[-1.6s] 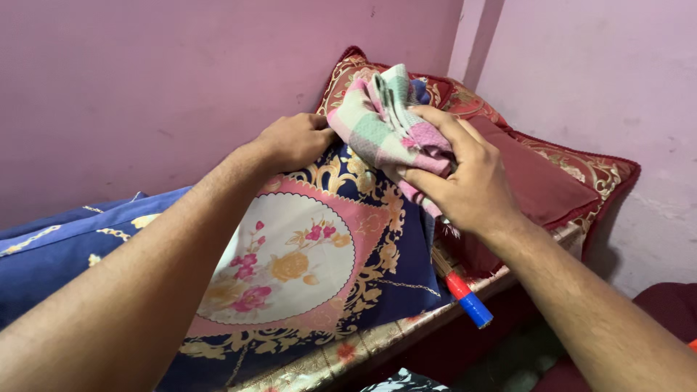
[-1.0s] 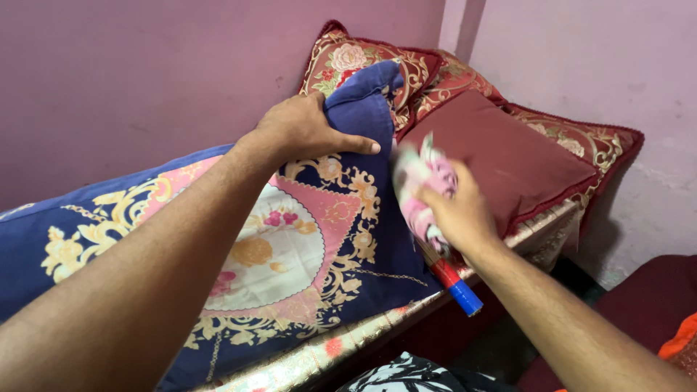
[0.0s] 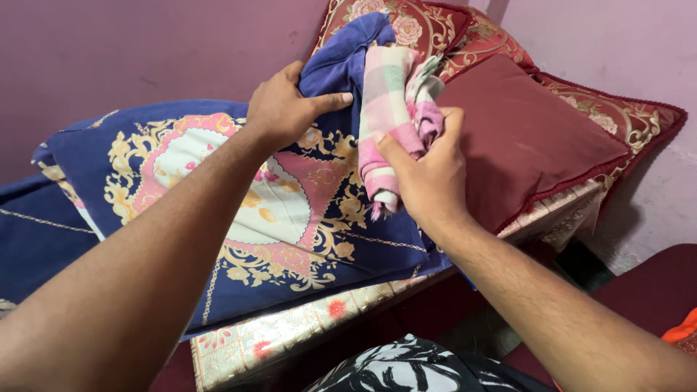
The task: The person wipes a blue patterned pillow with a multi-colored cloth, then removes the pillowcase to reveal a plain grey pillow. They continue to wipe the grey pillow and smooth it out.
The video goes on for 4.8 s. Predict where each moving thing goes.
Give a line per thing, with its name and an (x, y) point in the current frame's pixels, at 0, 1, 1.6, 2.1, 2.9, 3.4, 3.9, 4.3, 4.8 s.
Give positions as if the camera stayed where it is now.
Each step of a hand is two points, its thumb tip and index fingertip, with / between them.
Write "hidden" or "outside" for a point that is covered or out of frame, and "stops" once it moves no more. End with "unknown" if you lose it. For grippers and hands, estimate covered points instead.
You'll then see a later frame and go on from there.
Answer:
blue patterned pillow: (245, 196) (247, 198) (252, 189) (250, 199) (243, 211) (245, 220) (246, 234) (211, 231) (200, 222)
pink and green checked cloth: (397, 120) (402, 163) (433, 185) (427, 169) (301, 128) (394, 94) (217, 156) (202, 149) (97, 190)
left hand: (347, 102)/(311, 82) (354, 105)/(315, 83) (368, 117)/(306, 92) (288, 183)/(265, 141) (234, 203)/(220, 157) (222, 207)/(195, 182) (184, 233)/(176, 191) (108, 247)/(122, 186) (12, 209)/(59, 187)
right hand: (385, 139)/(428, 122) (389, 185)/(427, 166) (425, 194)/(456, 180) (417, 183)/(453, 164) (314, 183)/(313, 119) (397, 141)/(424, 82) (244, 213)/(236, 153) (217, 203)/(225, 149) (145, 240)/(134, 187)

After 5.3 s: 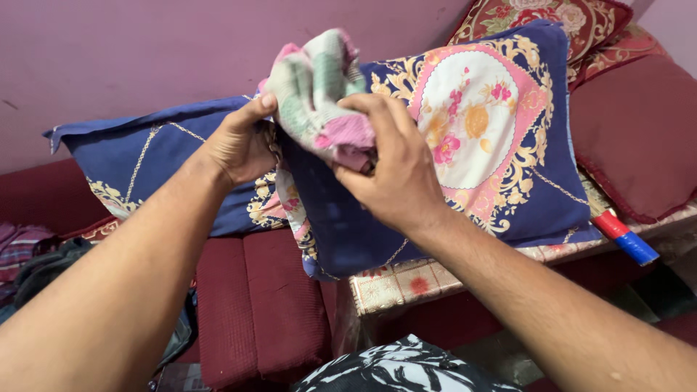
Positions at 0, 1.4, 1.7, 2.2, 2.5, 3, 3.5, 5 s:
blue patterned pillow: (425, 147) (411, 139) (410, 146) (404, 143) (396, 153) (397, 148) (402, 142) (405, 238)
pink and green checked cloth: (321, 100) (321, 146) (349, 298) (340, 189) (376, 109) (431, 184) (406, 179) (580, 331)
left hand: (271, 98)/(307, 94) (270, 80)/(309, 96) (269, 81)/(307, 95) (265, 80)/(302, 90) (262, 84)/(300, 90) (263, 85)/(299, 92) (266, 92)/(302, 98) (208, 219)/(277, 197)
right hand: (342, 160)/(357, 101) (343, 199)/(340, 158) (374, 306)/(352, 288) (367, 207)/(359, 172) (392, 165)/(416, 121) (412, 203)/(450, 191) (426, 213)/(443, 176) (555, 360)/(675, 329)

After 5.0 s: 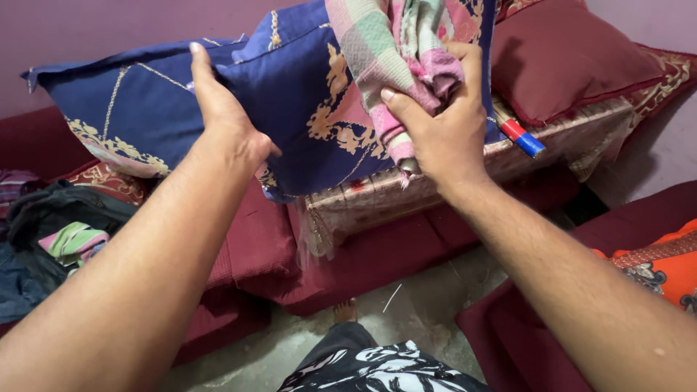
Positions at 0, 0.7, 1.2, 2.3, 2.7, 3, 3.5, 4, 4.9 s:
blue patterned pillow: (332, 98) (374, 114) (399, 147) (419, 203) (399, 193) (375, 168) (356, 119) (376, 105) (367, 138)
pink and green checked cloth: (397, 71) (440, 88) (479, 125) (502, 230) (513, 238) (474, 227) (370, 191) (338, 153) (395, 138)
left hand: (193, 43)/(240, 73) (260, 125)/(289, 119) (276, 184)/(307, 167) (291, 236)/(310, 223) (266, 216)/(286, 203) (224, 157)/(244, 147) (231, 45)/(247, 52) (289, 2)/(308, 12) (327, 161)/(329, 184)
right hand: (390, 95)/(436, 58) (442, 115)/(453, 87) (497, 136)/(478, 124) (520, 226)/(504, 220) (531, 235)/(517, 229) (491, 223)/(486, 221) (384, 188)/(382, 198) (345, 151)/(349, 172) (393, 146)/(419, 125)

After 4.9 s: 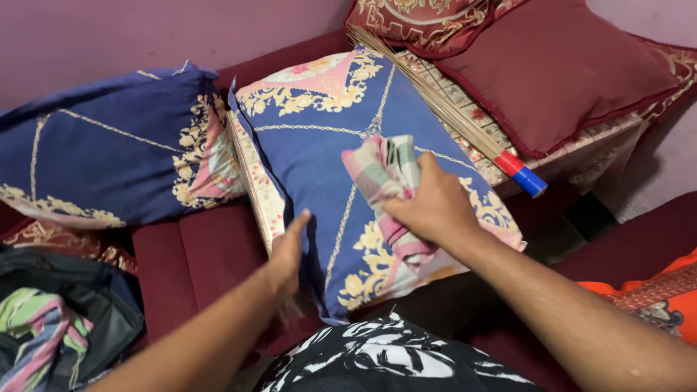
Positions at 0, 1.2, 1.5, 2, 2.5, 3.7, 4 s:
blue patterned pillow: (354, 174) (373, 187) (372, 184) (356, 200) (363, 193) (362, 185) (365, 196)
pink and green checked cloth: (390, 191) (465, 246) (394, 306) (408, 284) (382, 294) (366, 310) (410, 261)
left hand: (308, 212)/(314, 230) (317, 285)/(334, 289) (334, 293)/(341, 305) (343, 320)/(356, 335) (353, 319)/(359, 336) (339, 320)/(353, 335) (336, 323)/(351, 335)
right hand: (388, 204)/(418, 171) (454, 268)/(495, 226) (393, 335)/(413, 280) (406, 315)/(434, 265) (390, 318)/(406, 269) (385, 338)/(392, 280) (413, 292)/(428, 242)

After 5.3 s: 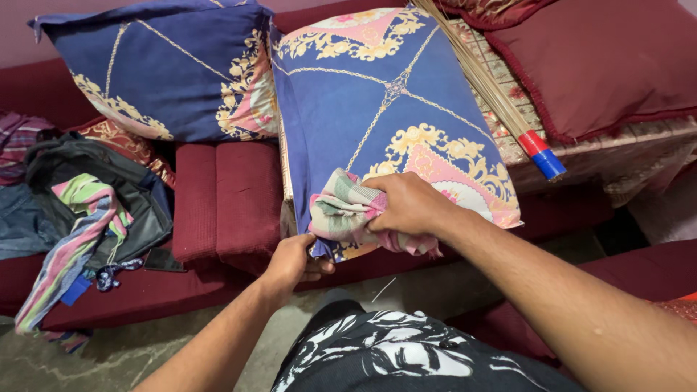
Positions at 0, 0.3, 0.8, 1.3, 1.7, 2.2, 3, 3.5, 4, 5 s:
blue patterned pillow: (387, 125) (382, 123) (380, 129) (385, 125) (381, 121) (381, 126) (374, 122) (352, 108) (363, 113) (358, 109)
pink and green checked cloth: (354, 212) (358, 194) (332, 193) (336, 153) (327, 188) (327, 158) (366, 160) (462, 169) (458, 184) (447, 182)
left hand: (310, 234)/(327, 246) (315, 231)/(324, 244) (307, 194)/(308, 203) (312, 197)/(311, 216) (310, 200)/(309, 217) (317, 197)/(307, 213) (301, 188)/(288, 187) (379, 174)/(362, 159) (388, 164)/(375, 167) (385, 164)/(370, 165)
right hand: (375, 227)/(360, 191) (374, 208)/(369, 168) (333, 203)/(343, 162) (327, 159)/(349, 127) (319, 192)/(339, 168) (319, 167)/(341, 137) (361, 179)/(382, 143) (445, 172)/(479, 163) (458, 198)/(490, 177) (428, 183)/(476, 165)

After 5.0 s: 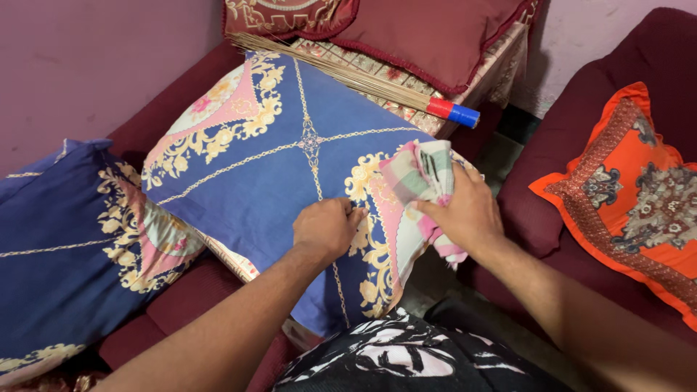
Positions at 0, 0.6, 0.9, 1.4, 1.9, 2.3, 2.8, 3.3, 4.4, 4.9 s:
blue patterned pillow: (300, 180) (323, 179) (340, 178) (348, 162) (332, 167) (331, 165) (324, 158) (299, 143) (304, 139) (306, 120)
pink and green checked cloth: (421, 187) (463, 139) (453, 72) (414, 76) stops
left hand: (363, 212)/(347, 220) (367, 210)/(354, 223) (377, 199)/(365, 207) (382, 201)/(372, 210) (348, 243)/(317, 251) (343, 249)/(300, 305) (330, 236)/(295, 282) (306, 212)/(299, 237) (319, 248)/(328, 260) (332, 166)/(341, 183)
right hand: (415, 204)/(441, 162) (461, 151)/(480, 116) (456, 81)/(479, 40) (439, 110)/(440, 85) (435, 169)/(440, 144) (432, 168)/(439, 143) (417, 155)/(423, 122) (389, 132)/(395, 101) (388, 227)/(333, 179) (377, 166)/(349, 116)

